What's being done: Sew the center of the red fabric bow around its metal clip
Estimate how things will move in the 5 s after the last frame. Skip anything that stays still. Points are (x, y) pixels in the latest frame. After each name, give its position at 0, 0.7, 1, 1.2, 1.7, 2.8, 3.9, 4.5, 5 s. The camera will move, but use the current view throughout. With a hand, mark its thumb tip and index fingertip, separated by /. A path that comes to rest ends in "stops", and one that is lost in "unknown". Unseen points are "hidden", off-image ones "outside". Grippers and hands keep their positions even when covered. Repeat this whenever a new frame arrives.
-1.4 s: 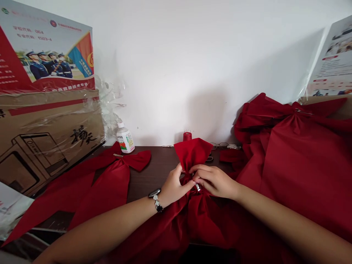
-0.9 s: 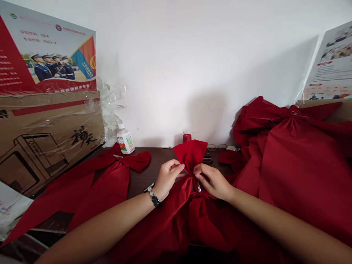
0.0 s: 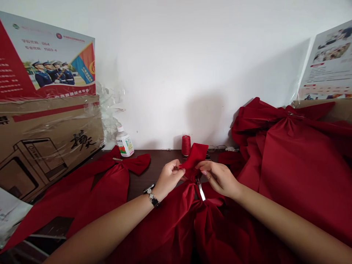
red fabric bow with metal clip: (197, 198) (197, 198) (194, 203) (188, 196) (185, 193) (188, 204) (189, 196) (193, 197) (195, 193)
left hand: (186, 170)/(180, 171) (194, 178)/(192, 172) (192, 174)/(189, 177) (185, 163)/(182, 168) (182, 161)/(176, 168) (188, 170)/(181, 173) (183, 159)/(180, 165) (182, 158)/(177, 166) (188, 169)/(186, 169)
right hand: (204, 172)/(202, 176) (202, 175)/(199, 178) (199, 184)/(194, 188) (194, 188)/(193, 194) (192, 187)/(194, 193) (203, 180)/(200, 184) (193, 184)/(194, 188) (196, 172)/(196, 175) (196, 168)/(197, 171)

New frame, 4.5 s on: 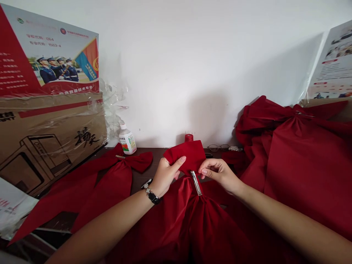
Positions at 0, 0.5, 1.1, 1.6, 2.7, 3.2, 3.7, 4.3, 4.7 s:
sewing needle with red thread: (200, 174) (201, 169) (199, 175) (194, 176) (196, 181) (198, 176) stops
left hand: (186, 156)/(180, 164) (192, 167)/(189, 168) (193, 167)/(185, 178) (195, 175)/(189, 177) (201, 187)/(198, 171) (201, 184)/(190, 161) (197, 184)/(197, 170) (194, 180)/(189, 175) (193, 184)/(196, 172)
right hand: (200, 171)/(200, 174) (200, 167)/(201, 170) (199, 173)/(199, 175) (195, 176)/(198, 177) (198, 179)/(199, 182) (200, 175)/(200, 178) (201, 175)/(201, 178) (202, 170)/(204, 174) (201, 171)/(204, 175)

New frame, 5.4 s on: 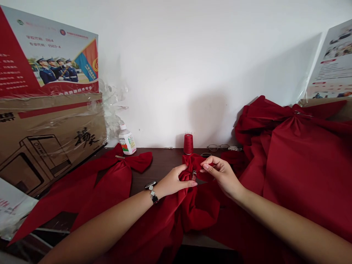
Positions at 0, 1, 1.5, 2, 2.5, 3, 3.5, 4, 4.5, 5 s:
red fabric bow with metal clip: (190, 191) (186, 185) (184, 184) (190, 192) (189, 190) (186, 185) (189, 193) stops
left hand: (198, 184)/(196, 167) (191, 173)/(189, 171) (190, 172)/(191, 168) (200, 186)/(199, 176) (197, 181)/(198, 177) (192, 173)/(191, 169) (198, 185)/(197, 179) stops
right hand: (203, 165)/(204, 168) (203, 168)/(198, 170) (199, 171)/(196, 175) (201, 172)/(197, 174) (201, 166)/(200, 169) (199, 169)/(198, 174) (202, 173)/(202, 180) (200, 173)/(201, 175) stops

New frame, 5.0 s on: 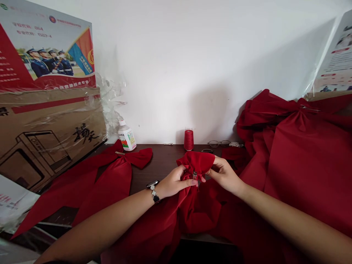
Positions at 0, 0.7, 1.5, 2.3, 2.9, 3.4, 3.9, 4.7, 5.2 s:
red fabric bow with metal clip: (191, 189) (193, 191) (190, 185) (189, 185) (189, 185) (187, 180) (189, 184) (192, 193) (192, 193)
left hand: (199, 181)/(199, 174) (201, 186)/(203, 181) (198, 177)/(194, 168) (197, 176)/(193, 170) (196, 174)/(193, 169) (193, 171)/(192, 168) (195, 175)/(194, 169) (198, 184)/(196, 177) (198, 185)/(197, 178)
right hand: (200, 172)/(200, 172) (200, 175)/(200, 175) (199, 168)/(198, 170) (197, 171)/(193, 169) (203, 174)/(201, 178) unknown

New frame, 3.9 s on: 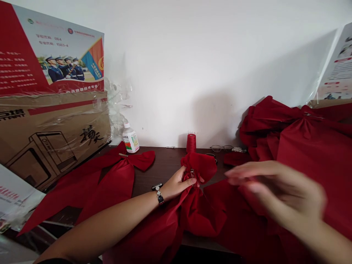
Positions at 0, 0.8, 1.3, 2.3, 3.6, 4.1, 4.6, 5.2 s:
red fabric bow with metal clip: (191, 188) (195, 197) stops
left hand: (198, 179)/(197, 173) (201, 188)/(199, 182) (201, 190)/(200, 182) (201, 187)/(197, 180) (197, 190)/(197, 178) (199, 187)/(197, 175) (202, 187)/(198, 173) (204, 192)/(199, 179)

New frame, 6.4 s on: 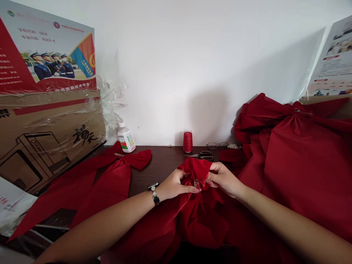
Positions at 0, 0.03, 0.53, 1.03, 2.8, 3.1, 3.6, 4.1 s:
red fabric bow with metal clip: (194, 195) (194, 195) (195, 198) (195, 197) (188, 188) (184, 182) (188, 187) (189, 189)
left hand: (201, 192)/(201, 180) (201, 192)/(201, 180) (201, 196)/(200, 183) (201, 196)/(200, 182) (194, 178)/(193, 171) (189, 170)/(187, 162) (195, 179)/(193, 172) (197, 183)/(195, 173)

